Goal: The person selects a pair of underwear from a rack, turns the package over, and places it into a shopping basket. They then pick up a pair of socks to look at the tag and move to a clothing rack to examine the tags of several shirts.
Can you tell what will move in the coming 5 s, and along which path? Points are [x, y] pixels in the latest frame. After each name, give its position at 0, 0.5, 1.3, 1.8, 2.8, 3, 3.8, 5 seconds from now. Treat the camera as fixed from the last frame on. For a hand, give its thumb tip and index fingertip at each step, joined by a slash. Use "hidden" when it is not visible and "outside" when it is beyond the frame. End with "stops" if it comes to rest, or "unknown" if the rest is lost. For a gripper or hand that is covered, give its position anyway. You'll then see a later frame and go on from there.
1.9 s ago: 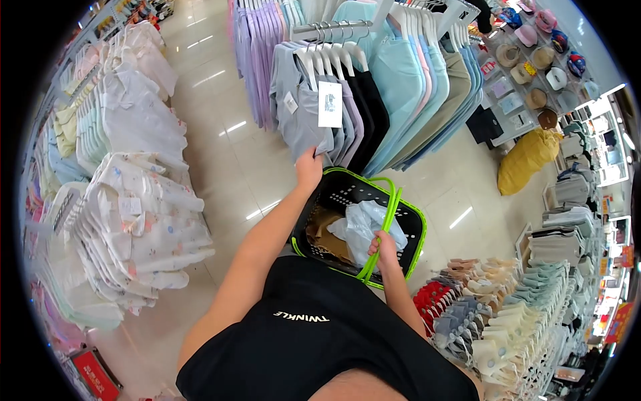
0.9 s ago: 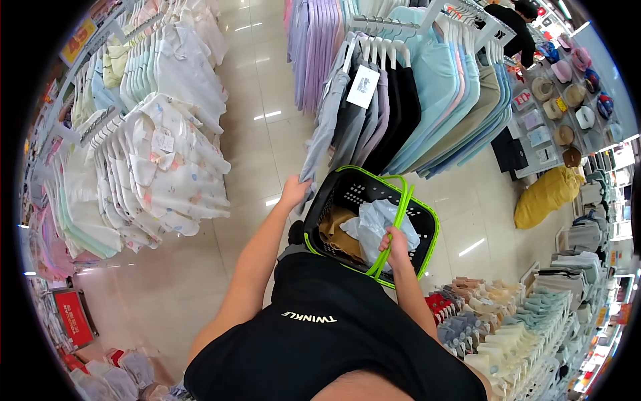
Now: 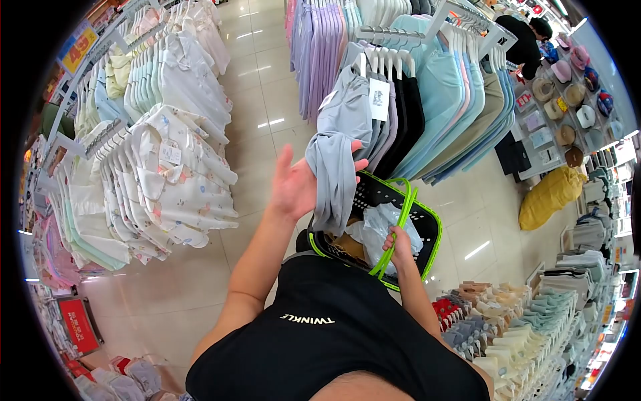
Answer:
gray long-sleeved shirt: [340, 125] [349, 122] [352, 120] [353, 122] [342, 125] [340, 123] [346, 104] [345, 108]
left hand: [285, 142]/[346, 138] [314, 141]/[317, 167] [334, 143]/[339, 159] [338, 144]/[355, 157] [326, 148]/[329, 157] [321, 173]/[315, 177] [364, 130]/[352, 110] [365, 247]/[365, 252]
right hand: [393, 227]/[392, 230] [394, 227]/[393, 230] [397, 231]/[397, 234] [398, 233]/[397, 237] [397, 233]/[396, 237] [398, 233]/[397, 236] [401, 240]/[399, 243] unknown

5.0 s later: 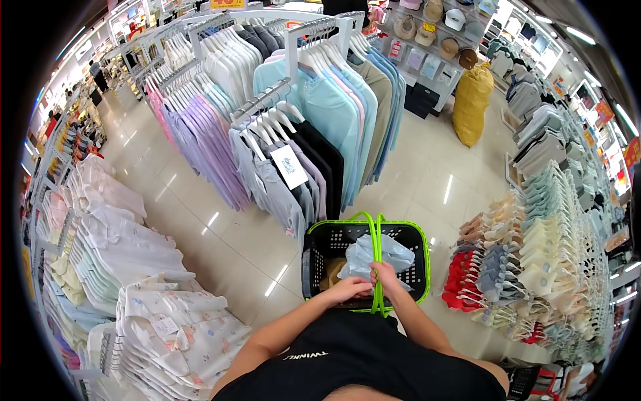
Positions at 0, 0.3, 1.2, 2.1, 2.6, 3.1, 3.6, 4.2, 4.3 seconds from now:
black shopping basket with green handles: [364, 265] [361, 265] [339, 282] [260, 321] [228, 316] [204, 289] [198, 288] [196, 283] [197, 282]
left hand: [369, 285]/[372, 287] [364, 280]/[366, 281] [370, 295]/[369, 297] [293, 321]/[296, 321] [255, 307]/[258, 307] [220, 267]/[224, 266] [186, 312]/[186, 315] [168, 326]/[169, 329] [169, 326]/[170, 328]

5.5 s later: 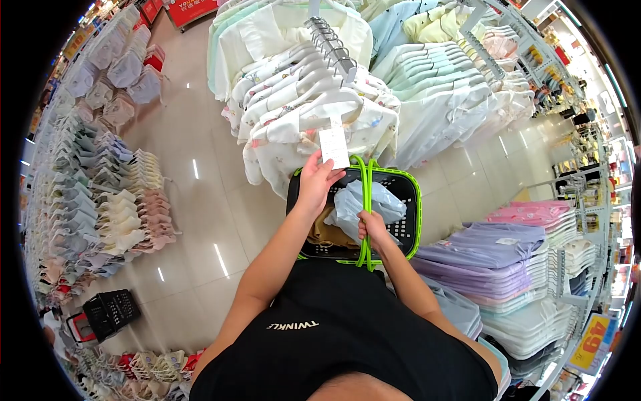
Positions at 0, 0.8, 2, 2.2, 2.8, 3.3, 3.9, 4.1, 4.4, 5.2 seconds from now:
left hand: [330, 160]/[330, 151] [331, 161]/[330, 148] [317, 136]/[342, 137] [315, 133]/[342, 135] [329, 148]/[338, 137] [316, 145]/[331, 140] [334, 152]/[332, 139] [333, 152]/[331, 138] [333, 153]/[332, 139] [328, 149]/[333, 141]

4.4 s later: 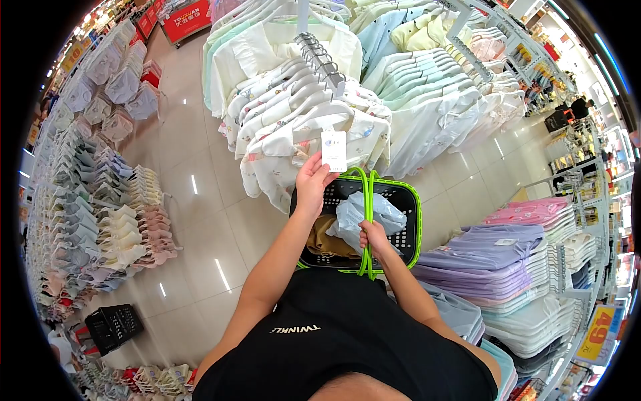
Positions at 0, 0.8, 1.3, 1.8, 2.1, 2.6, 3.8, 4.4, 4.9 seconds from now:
black shopping basket with green handles: [356, 224] [355, 226] [355, 225] [355, 225] [353, 224] [345, 225] [334, 228] stops
white patterned pajama shirt with tag: [316, 148] [315, 149] [316, 149] [315, 149] [313, 149] [317, 152] [290, 167] [293, 162] [298, 159]
left hand: [327, 165]/[325, 152] [323, 161]/[327, 154] [329, 163]/[337, 161] [330, 167]/[333, 163] [276, 175]/[263, 163] [268, 188]/[263, 184] [211, 209]/[219, 207] [220, 209]/[228, 207] [229, 206]/[239, 201]
right hand: [361, 224]/[364, 227] [360, 226]/[363, 229] [360, 226]/[362, 229] [361, 225]/[363, 228] [362, 225]/[363, 228] [355, 224]/[356, 227] [349, 221]/[353, 223] stops

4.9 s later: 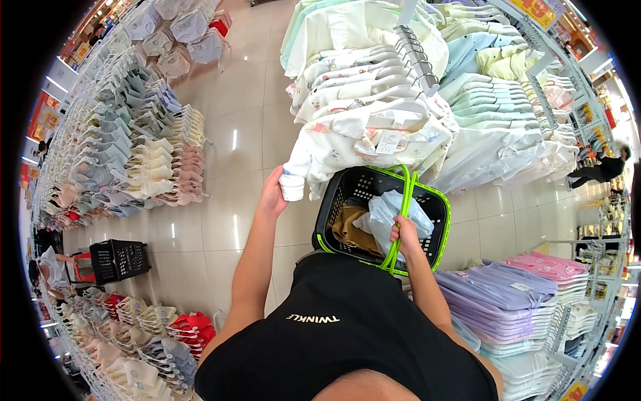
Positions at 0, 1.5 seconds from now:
left hand: [281, 167]/[292, 165] [320, 154]/[316, 152]

